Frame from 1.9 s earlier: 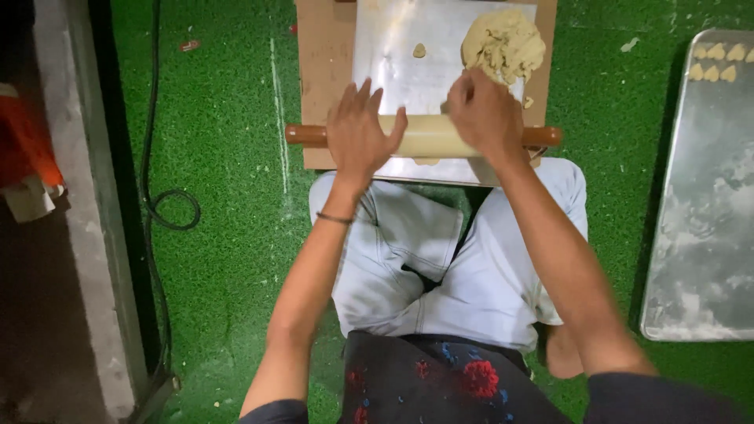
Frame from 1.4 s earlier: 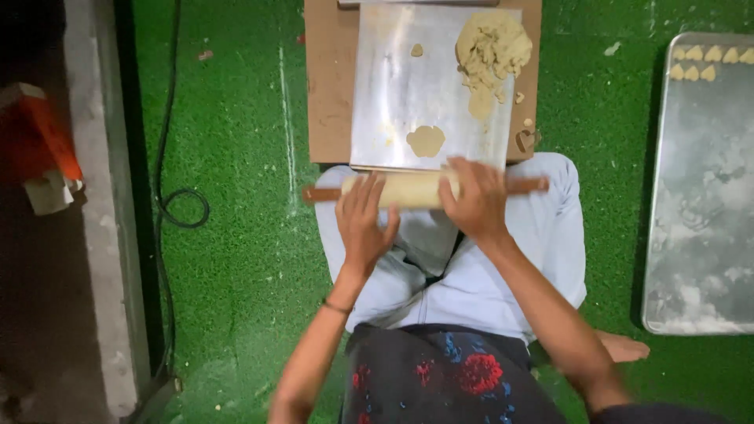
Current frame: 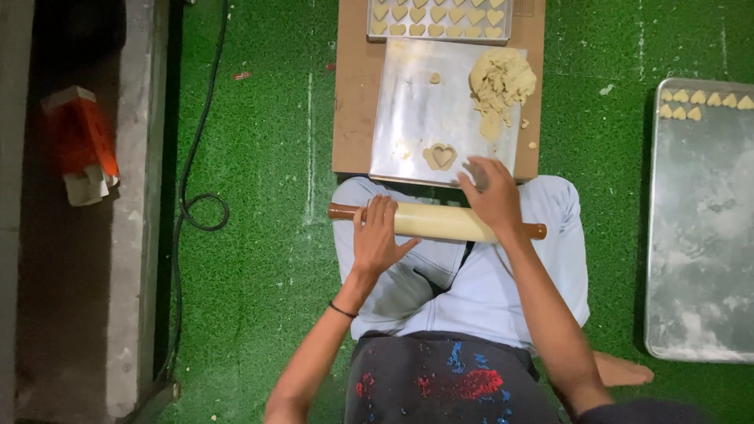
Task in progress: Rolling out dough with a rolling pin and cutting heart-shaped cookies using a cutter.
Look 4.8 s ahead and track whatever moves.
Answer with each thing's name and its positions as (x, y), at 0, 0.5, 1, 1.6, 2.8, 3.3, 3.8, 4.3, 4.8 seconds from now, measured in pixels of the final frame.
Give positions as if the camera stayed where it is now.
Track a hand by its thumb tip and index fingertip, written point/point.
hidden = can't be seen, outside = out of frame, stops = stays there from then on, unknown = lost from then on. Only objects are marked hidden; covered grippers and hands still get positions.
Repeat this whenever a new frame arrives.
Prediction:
rolling pin with wooden handles: (436, 221) (434, 189) (425, 139) (424, 138) (429, 257) stops
heart-shaped metal cookie cutter: (442, 155) (442, 155) (442, 155) (442, 155) (442, 155) (466, 149) (472, 150) stops
dough scrap with heart-shaped hole: hidden hidden hidden hidden hidden hidden hidden (437, 153) (460, 117)
left hand: (416, 234)/(397, 201) (406, 203)/(396, 165) (406, 125)/(380, 128) (400, 120)/(382, 126) (391, 245)/(384, 245) stops
right hand: (458, 176)/(467, 162) (467, 180)/(478, 173) (454, 120)/(462, 131) (459, 119)/(464, 126) (448, 190)/(459, 172) (458, 158)/(469, 137) (437, 153)/(438, 150) (434, 154)/(433, 151) (449, 149)/(448, 131)

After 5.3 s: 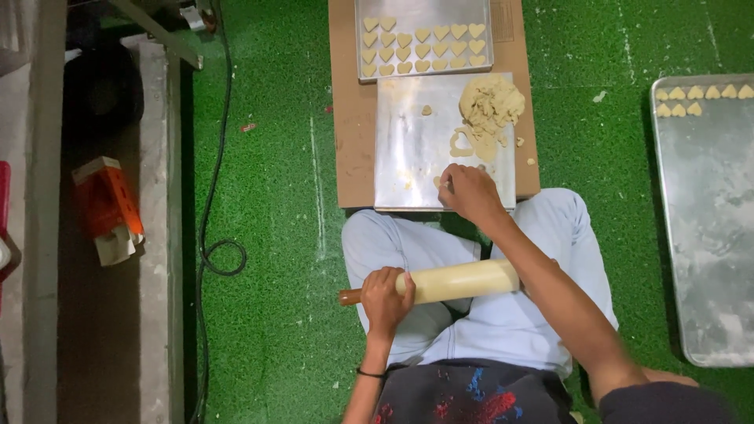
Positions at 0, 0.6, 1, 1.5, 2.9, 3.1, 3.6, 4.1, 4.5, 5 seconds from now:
heart-shaped dough cookie: (441, 181) (421, 49) (402, 16) (404, 17) (410, 27) stops
right hand: (443, 188)/(446, 179) (428, 60)/(421, 59) (410, 14)/(405, 13) (410, 18)/(406, 15) (486, 144)/(493, 132) (484, 146)/(491, 136) (485, 145)/(491, 137) (498, 137)/(495, 124) (499, 136)/(502, 125) (498, 144)/(496, 133)

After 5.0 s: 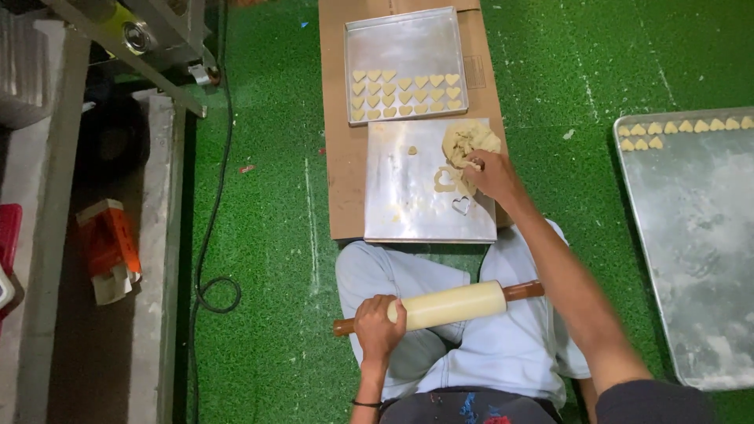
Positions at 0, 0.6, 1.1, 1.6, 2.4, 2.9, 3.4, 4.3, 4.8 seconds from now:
small lump of dough: (472, 164) (480, 168) (499, 161) (483, 155) (451, 169) (505, 168) (494, 169) (494, 182) (488, 180)
right hand: (470, 169)/(469, 159) (475, 175)/(474, 165) (496, 166)/(494, 158) (474, 162)/(475, 147) (455, 178)/(449, 173) (517, 157)/(502, 156) (502, 160)/(496, 162) (485, 181)/(487, 177) (478, 181)/(479, 179)

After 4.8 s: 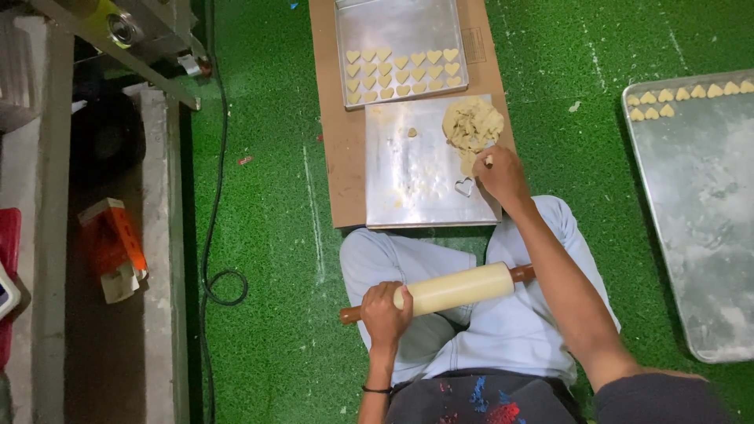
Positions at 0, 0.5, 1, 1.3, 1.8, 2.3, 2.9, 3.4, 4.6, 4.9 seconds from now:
small lump of dough: (488, 161) (481, 161) (495, 130) (485, 124) (478, 127) (483, 130) (493, 135) (480, 197) (437, 261) (424, 279)
left hand: (406, 288)/(402, 288) (406, 288)/(402, 287) (405, 288)/(402, 287) (404, 288)/(401, 289) (402, 291)/(399, 286) (402, 292)/(399, 291) (399, 294)/(396, 297) (398, 294)/(389, 283) (424, 284)/(418, 259) (418, 282)/(419, 261)
right hand: (478, 163)/(479, 160) (467, 169)/(473, 162) (485, 135)/(494, 117) (476, 133)/(488, 111) (477, 134)/(483, 121) (477, 132)/(485, 120) (499, 124)/(491, 130) (487, 184)/(478, 186) (437, 273)/(418, 255) (438, 272)/(423, 263)

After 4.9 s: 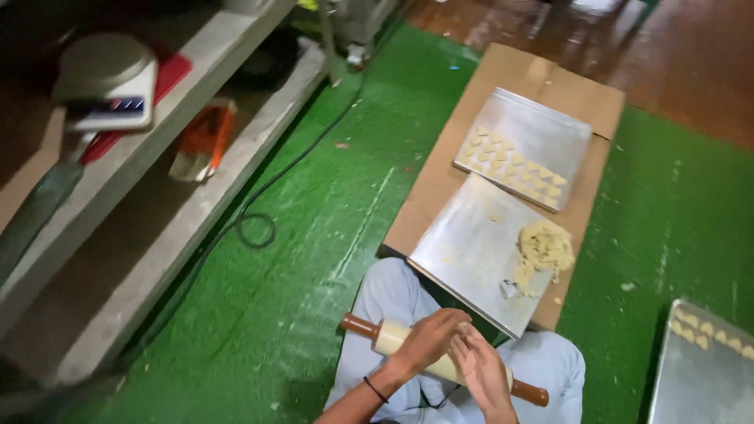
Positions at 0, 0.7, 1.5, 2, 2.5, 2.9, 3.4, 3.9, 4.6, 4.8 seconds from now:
small lump of dough: (457, 336) (464, 324) (435, 309) (451, 313) (459, 316) (457, 320) (451, 324) (456, 320) (457, 326) (461, 328)
left hand: (454, 334)/(467, 318) (471, 327)/(478, 315) (438, 307)/(447, 313) (454, 318)/(464, 313) (455, 329)/(464, 307) (460, 334)/(464, 312) (454, 329)/(460, 324) (447, 327)/(454, 317) (453, 329)/(458, 318) (453, 333)/(461, 320)
right hand: (471, 338)/(458, 322) (467, 331)/(459, 323) (568, 313)/(584, 306) (460, 342)/(469, 313) (460, 335)/(464, 321) (461, 339)/(459, 327) (460, 338)/(456, 331) (458, 338)/(457, 335) (462, 341)/(468, 325) (467, 337)/(471, 329)

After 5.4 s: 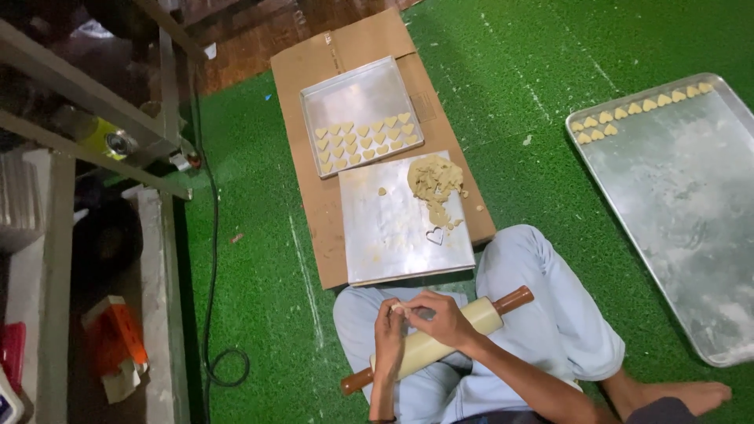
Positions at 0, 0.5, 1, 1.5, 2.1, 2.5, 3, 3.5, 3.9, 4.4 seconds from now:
left hand: (400, 311)/(404, 303) (399, 303)/(401, 296) (405, 306)/(403, 284) (404, 305)/(407, 286) (405, 306)/(408, 300) (404, 304)/(407, 305) (403, 304)/(404, 294) stops
right hand: (408, 317)/(404, 307) (411, 311)/(406, 299) (415, 305)/(409, 300) (414, 302)/(411, 290) (413, 311)/(404, 305) (412, 311)/(405, 301) (415, 301)/(410, 292) stops

